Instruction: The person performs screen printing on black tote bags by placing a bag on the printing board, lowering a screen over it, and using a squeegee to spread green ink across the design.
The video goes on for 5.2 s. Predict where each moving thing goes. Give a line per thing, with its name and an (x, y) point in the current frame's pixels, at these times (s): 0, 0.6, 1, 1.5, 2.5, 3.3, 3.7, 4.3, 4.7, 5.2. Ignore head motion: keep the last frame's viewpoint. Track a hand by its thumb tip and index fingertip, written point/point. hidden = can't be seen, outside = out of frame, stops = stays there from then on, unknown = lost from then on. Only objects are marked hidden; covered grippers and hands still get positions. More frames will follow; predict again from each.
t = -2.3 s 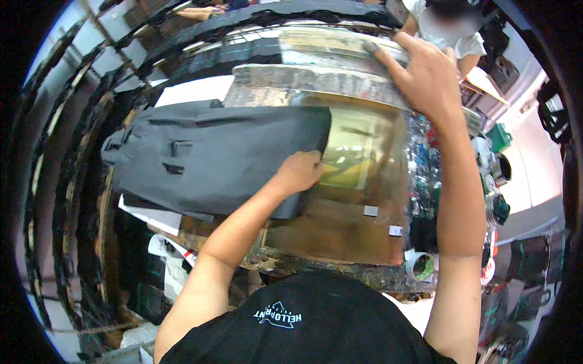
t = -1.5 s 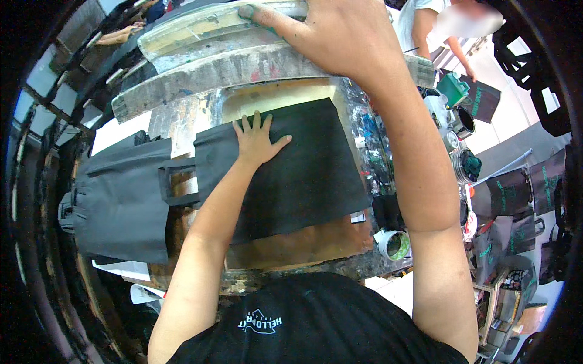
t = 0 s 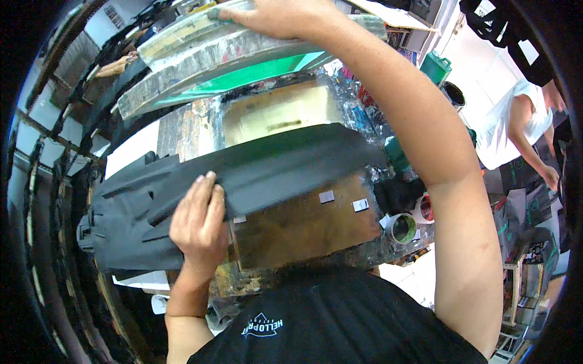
black tote bag: (273, 168) (278, 155) (282, 154) (279, 155) (281, 152) (196, 168) stops
wooden printing screen with green ink: (251, 66) (252, 75) (257, 69) (253, 73) (249, 86) (273, 143) (278, 147) (283, 158) (282, 153) (280, 148)
wooden squeegee: (219, 29) (215, 44) (215, 40) (213, 44) hidden (266, 160) (272, 192) (258, 94) (256, 86) (260, 91)
left hand: (211, 205)/(217, 189) (275, 197)/(287, 182) (258, 183)/(267, 164) (274, 204)/(282, 187) (311, 225)/(298, 187) (245, 224)/(217, 209) (251, 232)/(217, 212) (255, 241)/(219, 221) (253, 240)/(221, 223) (247, 118)/(221, 96)
right hand: (212, 11)/(259, 9) (215, 23)/(261, 13) (214, 15)/(266, 18) (216, 17)/(261, 9) (218, 21)/(273, 25) (307, 161)/(301, 137) (312, 192)/(303, 168) (279, 94)/(271, 77) (280, 87)/(273, 69) (279, 87)/(270, 75)

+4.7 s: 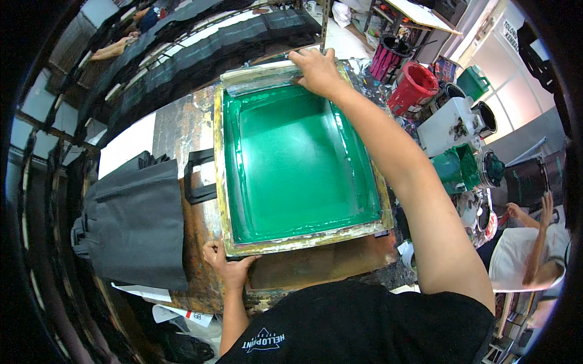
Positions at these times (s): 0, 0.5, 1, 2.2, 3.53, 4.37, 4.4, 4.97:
black tote bag: (199, 176) (199, 176) (199, 176) (199, 176) (303, 158) (168, 180) (165, 178) (108, 116)
black tote bag: (135, 223) (135, 223) (135, 223) (135, 223) (135, 223) (135, 223) (135, 223) (123, 227)
wooden printing screen with green ink: (296, 159) (300, 163) (300, 163) (300, 163) (279, 87) (267, 83) (266, 86) (252, 71)
wooden squeegee: (271, 77) (274, 83) (282, 93) (301, 228) (225, 65) (225, 37) (225, 36) (238, 21)
left hand: (262, 256)/(226, 237) (262, 124)/(228, 93) (278, 100)/(252, 97) (297, 250)/(268, 223) (240, 206)/(217, 204) (95, 185)/(93, 175) (94, 189)/(92, 179) (179, 245)/(149, 224)
right hand: (298, 81)/(291, 59) (297, 81)/(288, 66) (300, 96)/(297, 80) (336, 224)/(326, 212) (258, 39)/outside (282, 27)/outside (286, 29)/outside (299, 17)/outside

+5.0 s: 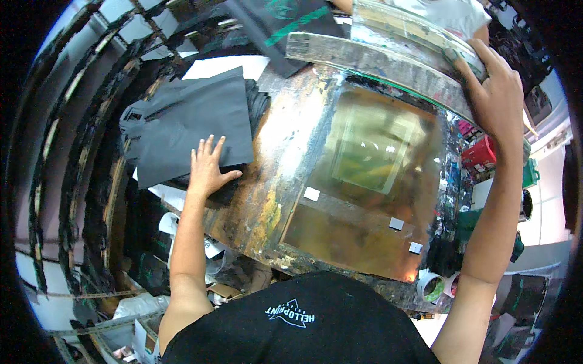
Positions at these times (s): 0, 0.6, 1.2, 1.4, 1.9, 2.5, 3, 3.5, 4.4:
black tote bag: (193, 126) (188, 134) (176, 162) (249, 179) (356, 145) (376, 156) (342, 140) (295, 121) (295, 121)
wooden printing screen with green ink: (392, 71) (397, 82) (394, 76) (403, 82) (428, 95) (433, 98) (435, 101) (396, 139) (379, 150)
wooden squeegee: (419, 36) (418, 45) (415, 43) (419, 45) (421, 51) (407, 41) (390, 43) (405, 104) (365, 192)
left hand: (236, 170)/(220, 137) (140, 131)/(135, 130) (160, 83)/(155, 84) (280, 115)/(286, 108) (372, 167)/(381, 144) (395, 197)/(397, 171) unknown
right hand: (456, 59)/(467, 42) (453, 70)/(463, 46) (452, 66)/(465, 48) (452, 63)/(467, 45) (448, 53)/(466, 65) (445, 46)/(457, 45) (451, 52)/(468, 65) (428, 126)/(450, 102) (394, 214)/(400, 188)

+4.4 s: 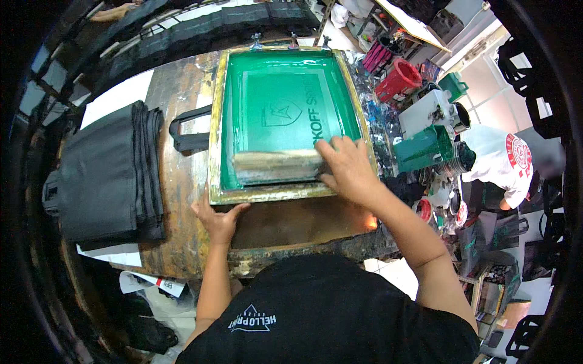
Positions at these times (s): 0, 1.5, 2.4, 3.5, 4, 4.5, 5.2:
black tote bag: (189, 130) (189, 130) (189, 130) (189, 130) (189, 130) (189, 130) (287, 124)
wooden printing screen with green ink: (287, 118) (292, 123) (292, 123) (292, 123) (289, 117) (294, 72) (295, 49)
wooden squeegee: (287, 167) (273, 55) (283, 84) (294, 189) (291, 175) (269, 34) (284, 6)
left hand: (246, 205)/(208, 183) (260, 91)/(232, 63) (277, 90)/(250, 85) (254, 208)/(222, 186) (236, 203)/(201, 190) (218, 130)/(174, 118) (224, 162)/(201, 152)
right hand: (326, 176)/(321, 148) (302, 53)/(293, 41) (306, 84)/(303, 78) (319, 202)/(317, 181) (324, 185)/(321, 156) (316, 24)/(353, 23) outside

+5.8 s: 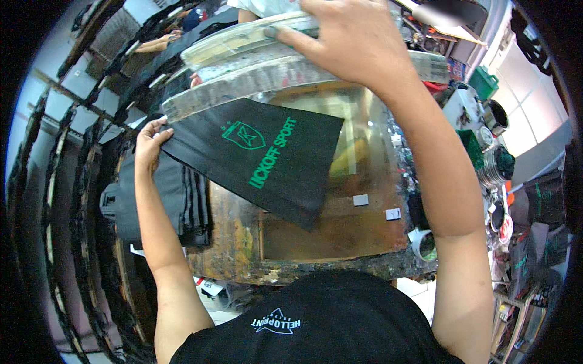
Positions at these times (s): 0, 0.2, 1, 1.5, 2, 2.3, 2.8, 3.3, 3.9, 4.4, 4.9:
black tote bag: (255, 153) (221, 152) (191, 134) (191, 134) hidden hidden hidden hidden hidden hidden hidden
black tote bag: (169, 196) (169, 196) (169, 196) (169, 196) (137, 201) (151, 197) (252, 175) (313, 138) (320, 145) (228, 147) (228, 147)
wooden printing screen with green ink: (296, 75) (295, 77) (290, 66) (297, 61) (287, 64) (287, 61) (289, 68) (302, 68) (299, 66) (316, 115) (327, 131)
wooden squeegee: (264, 44) (264, 42) (274, 36) (277, 32) (263, 36) (264, 31) (263, 30) (257, 41) (260, 51) (290, 81) (312, 171)
left hand: (171, 132)/(167, 120) (143, 142)/(136, 132) (170, 224)/(159, 221) (176, 221)/(167, 214) (150, 213)/(155, 214) (198, 188)/(198, 190) (323, 200)/(304, 174) (357, 183)/(358, 163) (376, 200)/(372, 173) (231, 149)/(207, 130) (280, 210)/(253, 190)
right hand: (272, 28)/(310, 20) (274, 26)/(324, 22) (312, 24)/outside (315, 23)/(331, 3) (296, 28)/(322, 11) (295, 24)/(321, 6) (293, 27)/(322, 6) (269, 19)/(313, 14) (273, 22)/(322, 14) (312, 90)/(340, 57) (344, 171)/(335, 150)

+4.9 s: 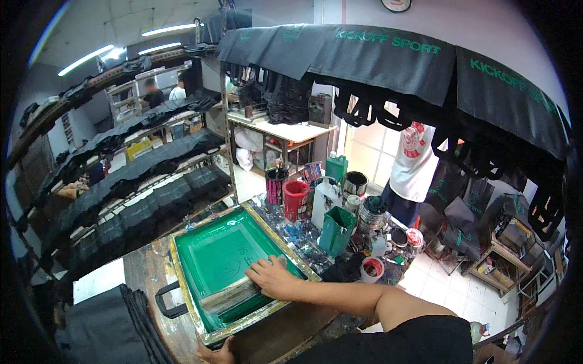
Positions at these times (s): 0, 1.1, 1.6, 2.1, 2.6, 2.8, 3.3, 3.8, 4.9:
wooden squeegee: (239, 294) (238, 295) (210, 236) (201, 221) (200, 222) (203, 229) (208, 225) (213, 238) (253, 312)
left hand: (229, 336)/(199, 329) (241, 343)/(199, 335) (246, 349)/(199, 339) (240, 348)/(204, 341) (211, 311)/(176, 295) (202, 269)/(182, 256) (202, 231)/(184, 234) (208, 245)/(188, 247) (248, 324)/(225, 322)
right hand: (262, 285)/(248, 272) (264, 291)/(250, 277) (227, 235)/(218, 220) (217, 222)/(210, 208) (218, 222)/(208, 209) (218, 222)/(212, 216) (226, 224)/(221, 217) (233, 233)/(230, 228) (280, 301)/(272, 293)

